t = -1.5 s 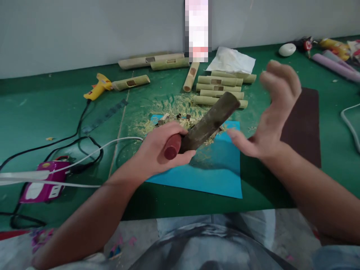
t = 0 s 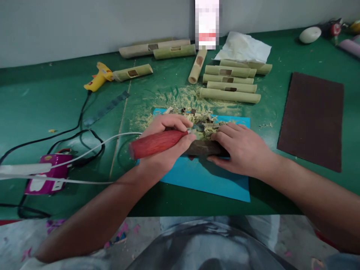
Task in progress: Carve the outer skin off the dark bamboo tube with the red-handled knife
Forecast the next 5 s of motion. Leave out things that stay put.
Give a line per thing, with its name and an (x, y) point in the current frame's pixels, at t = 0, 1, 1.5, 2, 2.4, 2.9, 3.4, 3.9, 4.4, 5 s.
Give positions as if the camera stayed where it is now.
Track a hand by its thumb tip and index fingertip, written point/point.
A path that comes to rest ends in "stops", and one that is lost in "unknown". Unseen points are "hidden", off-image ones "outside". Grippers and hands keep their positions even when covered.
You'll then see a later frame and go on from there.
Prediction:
red-handled carving knife: (166, 141) (172, 142) (171, 142) (176, 151) (173, 152) (174, 137) (189, 126) (186, 128) (189, 113) (188, 115)
left hand: (162, 138)/(151, 137) (157, 150)/(151, 137) (156, 151)/(157, 145) (159, 153)/(161, 147) (159, 153)/(160, 146) (159, 142)/(161, 140) (166, 129)/(161, 135) (164, 131)/(162, 136) (165, 118)/(160, 132) (160, 131)/(153, 133)
right hand: (174, 161)/(179, 149) (175, 156)/(178, 147) (175, 157)/(177, 148) (174, 155)/(174, 147) (173, 156)/(173, 146) (170, 158)/(172, 146) (166, 157)/(170, 146) stops

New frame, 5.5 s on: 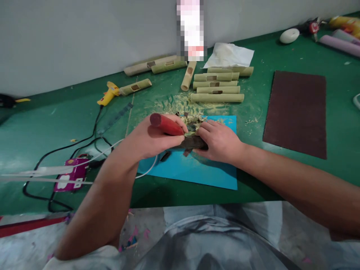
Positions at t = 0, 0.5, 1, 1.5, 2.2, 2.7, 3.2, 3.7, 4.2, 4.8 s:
red-handled carving knife: (170, 127) (172, 133) (174, 131) (175, 129) (177, 125) (176, 128) (176, 128) (184, 119) (180, 122) (183, 120)
dark bamboo tube: (188, 142) (191, 141) (192, 141) (195, 138) (195, 138) (195, 138) (195, 137) stops
left hand: (148, 143)/(154, 141) (155, 137)/(154, 143) (157, 129)/(150, 140) (157, 121)/(155, 132) (159, 118)/(153, 133) (158, 120)/(153, 134) (160, 118)/(153, 133) (164, 114)/(154, 127) stops
right hand: (159, 154)/(163, 144) (159, 153)/(164, 143) (158, 153)/(164, 144) (160, 149)/(166, 142) (160, 148)/(166, 142) (160, 148)/(166, 141) (160, 145)/(166, 140) (162, 144)/(167, 138) (161, 143)/(166, 139) (163, 144)/(165, 135)

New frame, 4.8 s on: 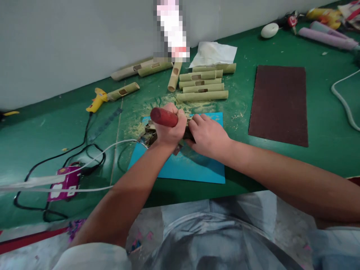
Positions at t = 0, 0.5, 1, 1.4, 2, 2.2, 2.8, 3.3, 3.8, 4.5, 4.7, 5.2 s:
red-handled carving knife: (168, 119) (171, 117) (165, 121) (164, 121) (166, 119) (163, 119) (159, 122) (94, 121) (105, 141) (142, 134) (151, 130) (157, 128)
dark bamboo tube: (185, 132) (187, 132) (184, 132) (185, 133) (186, 131) (185, 132) (184, 132) (176, 134) (176, 136) (177, 136) (180, 136) (182, 136)
left hand: (148, 113)/(141, 127) (151, 113)/(142, 126) (147, 114)/(142, 127) (148, 112)/(141, 126) (147, 112)/(142, 125) (146, 111)/(142, 125) (146, 113)/(141, 126) (93, 105)/(99, 124) (98, 134)/(104, 150) (129, 131)/(127, 143) (137, 131)/(133, 142) (141, 128)/(137, 139)
right hand: (152, 143)/(154, 135) (151, 140)/(156, 135) (151, 140)/(156, 135) (152, 143)/(156, 135) (152, 139)/(157, 136) (152, 139)/(157, 136) (151, 140)/(157, 136) (150, 147)/(148, 135) (151, 150)/(145, 141) (153, 152)/(147, 143) (155, 150)/(150, 144) (156, 151)/(153, 145)

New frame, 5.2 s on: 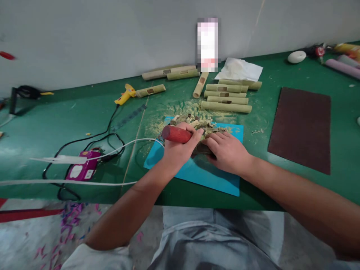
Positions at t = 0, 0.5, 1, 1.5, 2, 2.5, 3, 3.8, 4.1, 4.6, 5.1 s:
red-handled carving knife: (181, 136) (184, 133) (182, 133) (177, 137) (175, 139) (181, 142) (172, 135) (182, 140) (171, 137) (173, 141) (170, 135)
left hand: (166, 134)/(160, 143) (166, 131)/(157, 142) (165, 132)/(154, 145) (165, 130)/(158, 143) (164, 131)/(158, 144) (165, 134)/(158, 145) (161, 127)/(158, 140) (168, 135)/(159, 146) (161, 129)/(159, 142) (164, 132)/(158, 143) (161, 127)/(158, 140)

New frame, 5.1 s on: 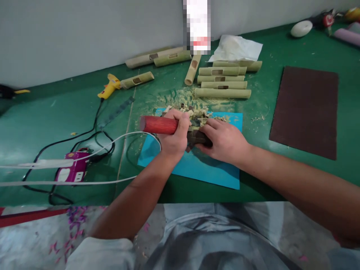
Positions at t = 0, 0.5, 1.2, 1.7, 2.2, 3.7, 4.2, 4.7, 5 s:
red-handled carving knife: (165, 125) (169, 130) (169, 135) (166, 134) (169, 134) (166, 131) (164, 130) (164, 133) (169, 133)
left hand: (153, 116)/(152, 132) (157, 121)/(153, 133) (154, 125)/(152, 135) (151, 125)/(151, 134) (155, 122)/(152, 134) (156, 124)/(153, 136) (151, 120)/(153, 132) (152, 124)/(154, 133) (154, 121)/(155, 132)

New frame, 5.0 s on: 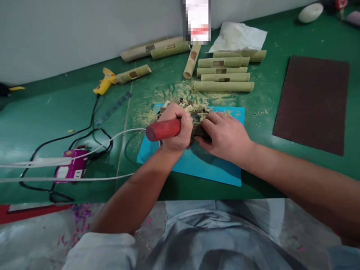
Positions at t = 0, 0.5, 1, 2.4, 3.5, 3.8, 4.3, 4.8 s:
red-handled carving knife: (169, 128) (160, 124) (162, 124) (175, 122) (177, 131) (181, 131) (179, 130) (176, 117)
dark bamboo tube: (195, 130) (192, 130) (192, 130) (205, 129) (206, 132) (207, 133) (207, 129) (202, 126)
left hand: (153, 116)/(155, 127) (143, 114)/(149, 130) (148, 114)/(152, 127) (162, 118)/(159, 119) (164, 126)/(165, 132) (168, 126)/(167, 132) (165, 124)/(164, 131) (158, 119)/(152, 119)
right hand: (163, 140)/(168, 135) (163, 141)/(168, 133) (161, 143)/(169, 134) (172, 142)/(173, 130) (176, 148)/(178, 138) (176, 147)/(178, 137) (176, 143)/(176, 133) (175, 143)/(172, 126)

